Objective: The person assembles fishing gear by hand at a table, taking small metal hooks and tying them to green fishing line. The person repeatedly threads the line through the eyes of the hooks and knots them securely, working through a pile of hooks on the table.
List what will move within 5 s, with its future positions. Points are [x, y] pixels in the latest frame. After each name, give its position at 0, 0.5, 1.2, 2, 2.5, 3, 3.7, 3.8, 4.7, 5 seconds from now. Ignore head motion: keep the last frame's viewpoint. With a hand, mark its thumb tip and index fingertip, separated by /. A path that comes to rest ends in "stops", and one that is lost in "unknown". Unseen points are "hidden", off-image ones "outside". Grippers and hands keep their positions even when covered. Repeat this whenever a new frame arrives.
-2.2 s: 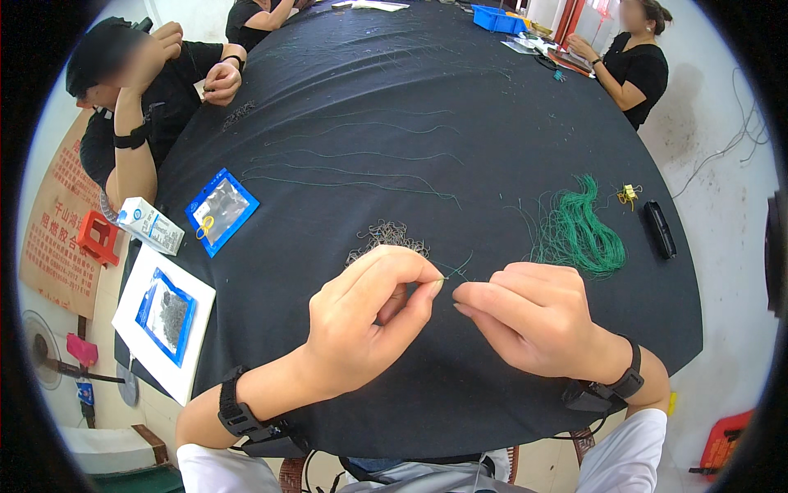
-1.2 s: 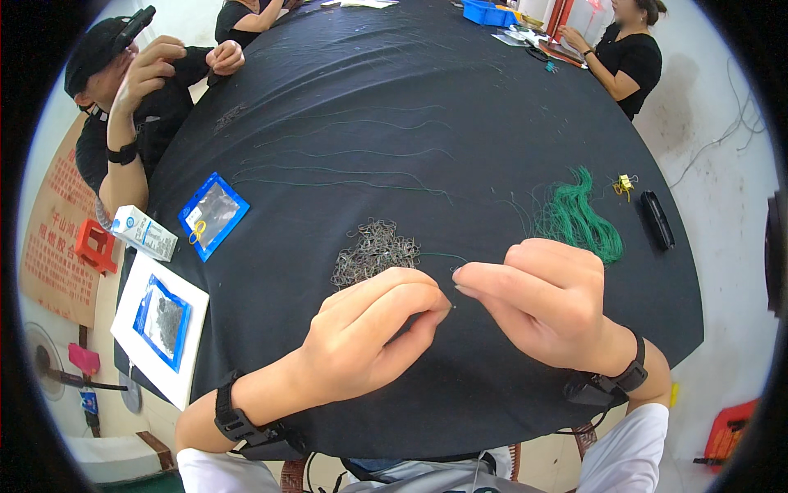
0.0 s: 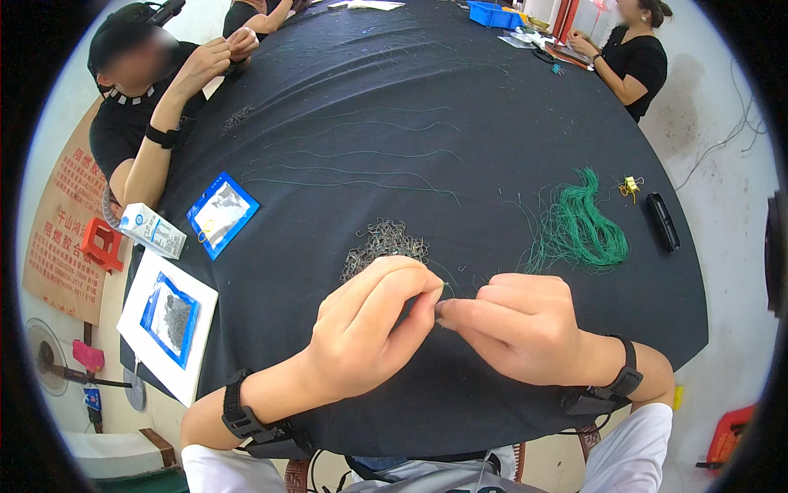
green fishing line strand: [446, 283] [469, 260] [471, 326] [460, 287] [466, 267] [472, 312] [457, 285] [459, 285] [457, 294] [456, 293]
small metal fishing hook: [443, 285] [450, 297] [460, 314] [444, 284] [451, 296] [459, 307] [444, 290] [446, 289] [457, 294] [455, 293]
left hand: [425, 293]/[429, 282] [433, 307]/[443, 292] [434, 318]/[443, 305] [424, 288]/[432, 280] [439, 311]/[448, 301] [440, 309]/[447, 303] [425, 298]/[429, 288] [427, 296]/[434, 286] [439, 296]/[447, 290] [434, 293]/[443, 286]
right hand: [461, 326]/[456, 315] [498, 336]/[477, 303] [457, 321]/[444, 320] [465, 337]/[467, 330] [491, 320]/[479, 300] [475, 288]/[462, 280] [470, 319]/[460, 306] [477, 329]/[459, 308] [470, 292]/[463, 286] [469, 292]/[462, 286]

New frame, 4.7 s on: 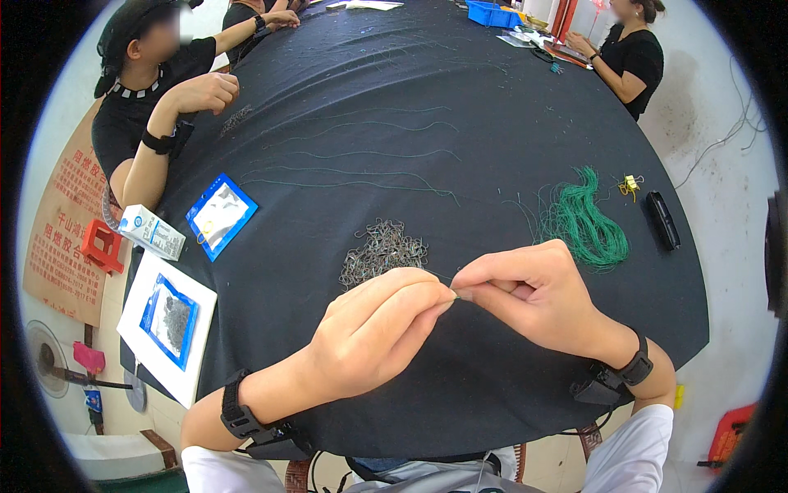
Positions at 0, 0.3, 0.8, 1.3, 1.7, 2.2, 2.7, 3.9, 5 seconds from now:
green fishing line strand: [456, 295] [454, 294] [458, 288] [452, 270] [454, 301] [470, 292] [459, 299] [459, 306] [451, 291]
small metal fishing hook: [456, 295] [453, 294] [449, 292] [463, 313] [454, 299] [456, 296] [458, 298] [457, 306] [446, 290]
left hand: [437, 297]/[446, 291] [433, 294]/[441, 287] [428, 294]/[439, 286] [440, 316]/[450, 310] [433, 300]/[439, 294] [436, 299]/[445, 292] [439, 305]/[444, 296] [436, 309]/[440, 299] [429, 297]/[434, 286]
right hand: [469, 293]/[461, 286] [468, 292]/[460, 286] [464, 315]/[460, 307] [479, 299]/[477, 284] [460, 304]/[456, 303] [476, 327]/[466, 315] [466, 294]/[463, 293] [466, 295]/[462, 289] [462, 277]/[456, 270]

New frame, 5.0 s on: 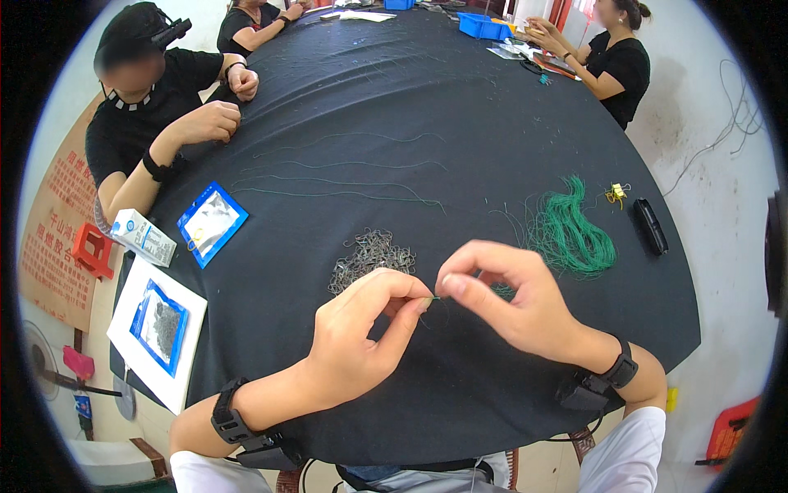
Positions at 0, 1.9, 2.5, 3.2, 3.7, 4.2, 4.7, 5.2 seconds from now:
green fishing line strand: [438, 298] [429, 343] [426, 343] [458, 269] [503, 214] [510, 212] [502, 217] [434, 285]
small metal fishing hook: [433, 298] hidden hidden [438, 290] [424, 277] [423, 276] [422, 275] [430, 284]
left hand: [416, 305]/[421, 294] [429, 313]/[423, 305] [421, 301]/[419, 298] [430, 294]/[431, 299] [420, 275]/[421, 288] [416, 276]/[419, 285] [409, 283]/[415, 275] [411, 290]/[419, 280]
right hand: [449, 284]/[443, 278] [437, 302]/[431, 310] [437, 293]/[426, 304] [525, 193]/[506, 207] [615, 123]/[598, 118] [637, 118]/[621, 114] [634, 119]/[622, 111] [452, 286]/[446, 273]

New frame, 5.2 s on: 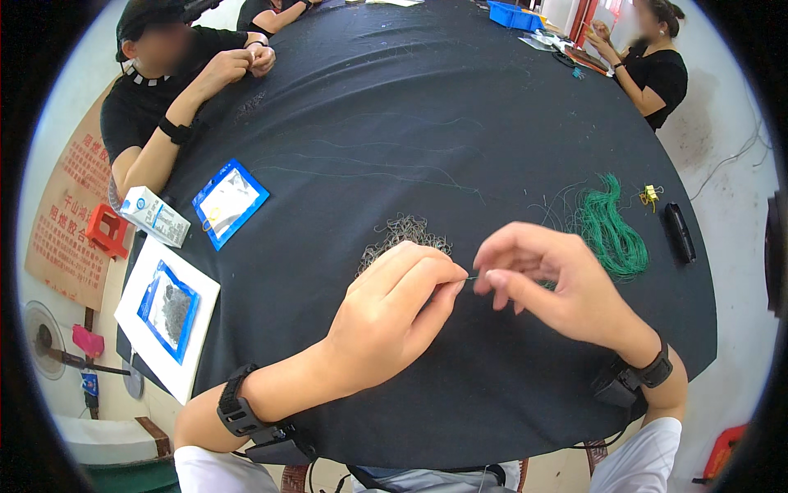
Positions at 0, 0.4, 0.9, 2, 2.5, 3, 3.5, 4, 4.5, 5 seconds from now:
green fishing line strand: [473, 279] [473, 281] [470, 286] [472, 291] [474, 291] [469, 285] [477, 291] [477, 291] [470, 302] [476, 291]
small metal fishing hook: [469, 277] [470, 281] [468, 286] [470, 291] [472, 291] [468, 285] [476, 291] [476, 291] [470, 304] [475, 291]
right hand: [493, 280]/[486, 267] [487, 282]/[487, 287] [488, 295]/[481, 291] [488, 295]/[471, 291] [494, 294]/[476, 287] [491, 294]/[482, 287] [491, 295]/[482, 292] [493, 292]/[483, 286] [487, 302]/[481, 298] [488, 293]/[486, 289]

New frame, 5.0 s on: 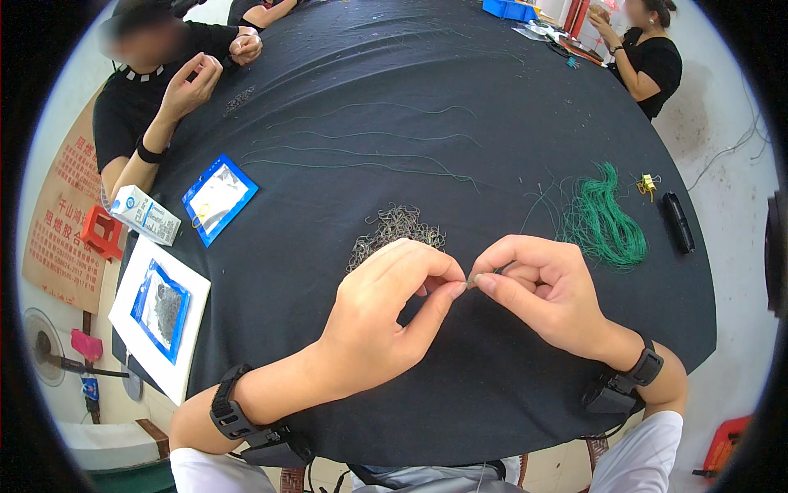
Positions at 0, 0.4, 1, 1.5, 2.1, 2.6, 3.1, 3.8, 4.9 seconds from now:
green fishing line strand: [469, 282] [478, 280] [448, 174] [370, 99] [372, 106] [375, 94] stops
small metal fishing hook: [469, 282] [477, 279] [496, 210] [468, 98] hidden hidden hidden hidden hidden
green fishing line strand: hidden hidden hidden hidden hidden [535, 262] [495, 248] [510, 289] [442, 270]
left hand: [450, 286]/[454, 279] [458, 295]/[464, 290] [392, 151]/[386, 154] [275, 117]/[271, 121] [266, 116]/[262, 116] [328, 145]/[323, 140] [479, 293]/[487, 247] [456, 395]/[468, 389] [408, 258]/[408, 247]
right hand: [483, 284]/[480, 280] [485, 279]/[485, 280] [506, 207]/[502, 215] [471, 92]/[473, 95] [548, 129]/[549, 129] [541, 213]/[549, 208] [510, 265]/[519, 256] [558, 173]/[553, 179] [505, 250]/[505, 257]

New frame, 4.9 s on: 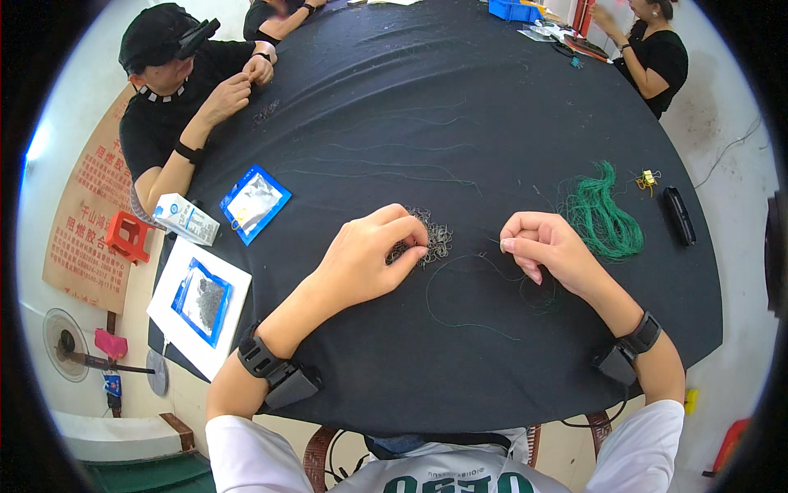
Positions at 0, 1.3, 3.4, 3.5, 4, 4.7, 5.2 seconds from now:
left hand: [422, 252]/[422, 243] [416, 254]/[414, 244] [401, 269]/[399, 261] [402, 270]/[400, 263] [406, 270]/[402, 263] [407, 274]/[403, 266] [407, 278]/[402, 271]

